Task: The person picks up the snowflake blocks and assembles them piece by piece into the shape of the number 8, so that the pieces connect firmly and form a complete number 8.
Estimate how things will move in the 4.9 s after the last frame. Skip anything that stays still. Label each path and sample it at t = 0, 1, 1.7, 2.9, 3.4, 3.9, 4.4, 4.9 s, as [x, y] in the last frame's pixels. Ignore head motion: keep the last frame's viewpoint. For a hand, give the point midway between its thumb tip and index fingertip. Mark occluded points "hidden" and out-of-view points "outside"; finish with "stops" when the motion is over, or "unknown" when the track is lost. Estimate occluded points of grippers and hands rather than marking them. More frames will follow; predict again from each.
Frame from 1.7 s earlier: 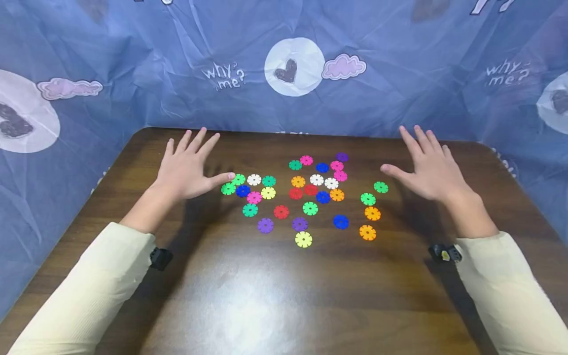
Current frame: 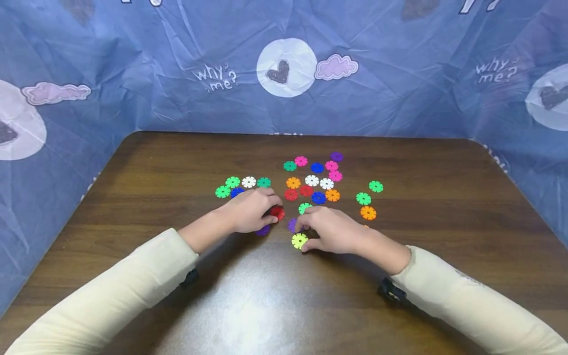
red snowflake block: [278, 213] [280, 218] [287, 209] [284, 216] [283, 220] [283, 224] [284, 224] [289, 210]
yellow snowflake block: [300, 241] [302, 240] [303, 207] [294, 206] [292, 209] [291, 213] [292, 213] [292, 196]
left hand: [277, 212] [277, 216] [283, 205] [281, 210] [281, 213] [280, 216] [283, 217] [284, 203]
right hand: [295, 240] [296, 238] [298, 203] [293, 204] [290, 200] [288, 211] [289, 211] [293, 194]

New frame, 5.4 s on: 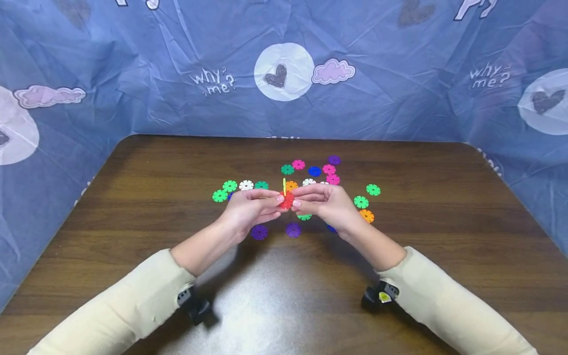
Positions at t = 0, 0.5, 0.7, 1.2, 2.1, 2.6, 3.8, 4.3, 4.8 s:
red snowflake block: [285, 201] [291, 223] [291, 223] [311, 211] [304, 241] [301, 228] [301, 240] [305, 229] [308, 219]
yellow snowflake block: [284, 186] [290, 208] [291, 210] [309, 197] [297, 228] [299, 215] [294, 228] [298, 218] [301, 207]
purple snowflake block: [258, 232] [258, 232] [258, 232] [258, 232] [264, 236] [278, 207] [284, 218] [288, 211] [293, 199]
left hand: [281, 196] [286, 216] [285, 216] [259, 203] [266, 235] [279, 202] [287, 214] [290, 205] [289, 198]
right hand: [289, 198] [290, 214] [291, 214] [308, 205] [300, 231] [299, 219] [296, 230] [300, 220] [304, 209]

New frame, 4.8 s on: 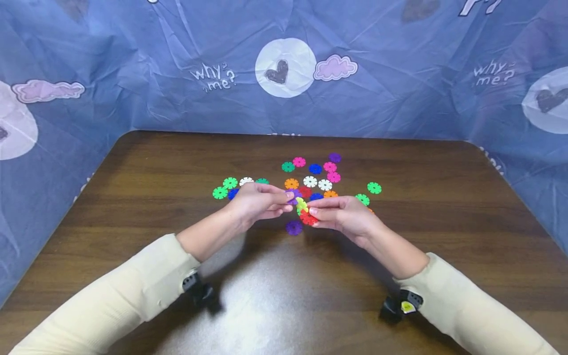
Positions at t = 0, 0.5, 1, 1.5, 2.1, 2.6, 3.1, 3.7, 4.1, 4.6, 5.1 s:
red snowflake block: [309, 217] [305, 245] [312, 239] [311, 262] [322, 236] [324, 241] [323, 242] [320, 243] [319, 245] [316, 244] [309, 244]
yellow snowflake block: [302, 205] [300, 233] [309, 225] [309, 249] [321, 223] [323, 228] [320, 228] [318, 230] [317, 231] stops
purple snowflake block: [294, 197] [294, 222] [306, 212] [305, 235] [319, 209] [320, 214] [317, 215] [314, 217] [312, 218] [309, 218] [314, 217]
purple snowflake block: [294, 228] [294, 228] [294, 228] [294, 228] [294, 228] [294, 227] [296, 212] [302, 208] [305, 210] [303, 209] [311, 207]
left hand: [289, 195] [289, 219] [299, 210] [300, 229] [293, 214] [292, 226] [293, 211] [299, 206] [300, 208] [300, 207] [305, 202]
right hand: [304, 207] [301, 234] [307, 204] [303, 227] [317, 203] [317, 208] [314, 208] stops

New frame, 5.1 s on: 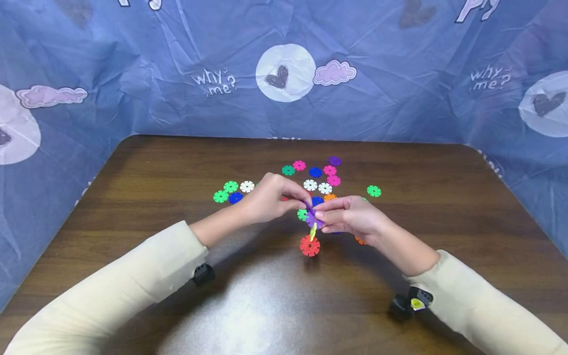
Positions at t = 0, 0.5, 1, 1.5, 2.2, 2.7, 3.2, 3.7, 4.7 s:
red snowflake block: [310, 247] [322, 255] [330, 240] [325, 249] [322, 254] [326, 261] [327, 258] [306, 241] [287, 264]
yellow snowflake block: [313, 233] [325, 241] [335, 228] [328, 236] [323, 240] [323, 246] [323, 245] [311, 228] [296, 254]
purple snowflake block: [314, 220] [326, 230] [336, 216] [328, 225] [321, 229] [319, 234] [316, 235] [311, 215] [304, 243]
purple snowflake block: [311, 210] [322, 218] [331, 205] [324, 214] [313, 219] [313, 227] [308, 229] [308, 205] [303, 230]
light green snowflake block: [303, 214] [303, 214] [305, 214] [302, 225] [298, 210] [298, 221] [294, 225] [298, 195] [299, 217]
left hand: [306, 205] [306, 213] [304, 214] [302, 221] [297, 205] [298, 216] [295, 218] [293, 193] [295, 213]
right hand: [310, 212] [322, 223] [332, 210] [325, 218] [316, 221] [313, 227] [309, 225] [308, 208] [297, 211]

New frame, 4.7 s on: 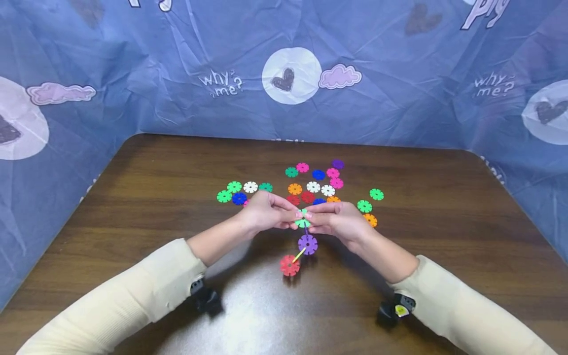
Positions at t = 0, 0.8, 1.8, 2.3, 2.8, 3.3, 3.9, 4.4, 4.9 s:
red snowflake block: [290, 265] [295, 264] [291, 269] [291, 260] [292, 257] [276, 247] [279, 261] [275, 264] [275, 267]
yellow snowflake block: [299, 255] [304, 255] [299, 258] [300, 249] [299, 245] [287, 239] [290, 253] [286, 255] [286, 257]
purple snowflake block: [307, 245] [313, 244] [307, 247] [308, 239] [305, 235] [298, 231] [301, 244] [297, 247] [296, 249]
purple snowflake block: [306, 232] [312, 232] [305, 234] [307, 227] [303, 223] [300, 219] [302, 233] [297, 235] [296, 237]
light green snowflake block: [304, 218] [309, 219] [302, 221] [302, 214] [297, 211] [300, 206] [301, 221] [297, 223] [295, 224]
teal snowflake block: hidden [248, 218] [282, 212] [292, 207] [292, 203] [292, 196] [294, 211] [289, 212] [287, 214]
pink snowflake block: [251, 205] [251, 205] [251, 205] [251, 205] [251, 205] [251, 205] [251, 205] [250, 204] [269, 199]
left hand: [299, 214] [249, 214] [280, 212] [290, 207] [288, 201] [286, 194] [252, 204] [250, 202] [269, 195]
right hand: [301, 212] [307, 213] [300, 216] [301, 208] [297, 205] [296, 201] [297, 214] [293, 216] [291, 217]

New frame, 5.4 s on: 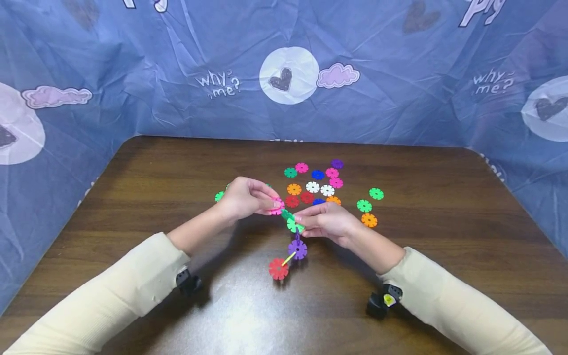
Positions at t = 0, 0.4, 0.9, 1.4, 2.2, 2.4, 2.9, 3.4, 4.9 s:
red snowflake block: [279, 269] [280, 273] [285, 257] [270, 250] [257, 263] [257, 265] [266, 262] [265, 262] [265, 268]
yellow snowflake block: [289, 258] [289, 263] [295, 247] [282, 243] [270, 262] [271, 265] [279, 261] stops
purple snowflake block: [297, 249] [298, 254] [304, 238] [293, 237] [284, 260] [285, 264] [292, 259] [291, 260] [294, 264]
purple snowflake block: [297, 238] [297, 241] [304, 225] [297, 225] [292, 249] [293, 253] [301, 250] stops
light green snowflake block: [296, 225] [295, 228] [302, 212] [299, 212] [301, 238] [301, 243] [309, 238] stops
teal snowflake block: [288, 216] [290, 219] [295, 204] [293, 202] [299, 227] [301, 230] stops
pink snowflake block: [276, 206] [280, 209] [285, 197] [285, 192] [297, 213] [297, 217] [303, 214] [303, 215] [299, 218]
yellow snowflake block: [266, 201] [266, 201] [266, 201] [266, 201] [266, 201] [266, 201] [266, 201] [265, 199] [291, 211]
left hand: [278, 201] [281, 202] [284, 190] [278, 192] [288, 209] [290, 214] [267, 196] [259, 204] [287, 211]
right hand: [291, 216] [292, 219] [299, 204] [297, 205] [295, 206] [296, 211] [303, 209] [302, 210] [296, 212]

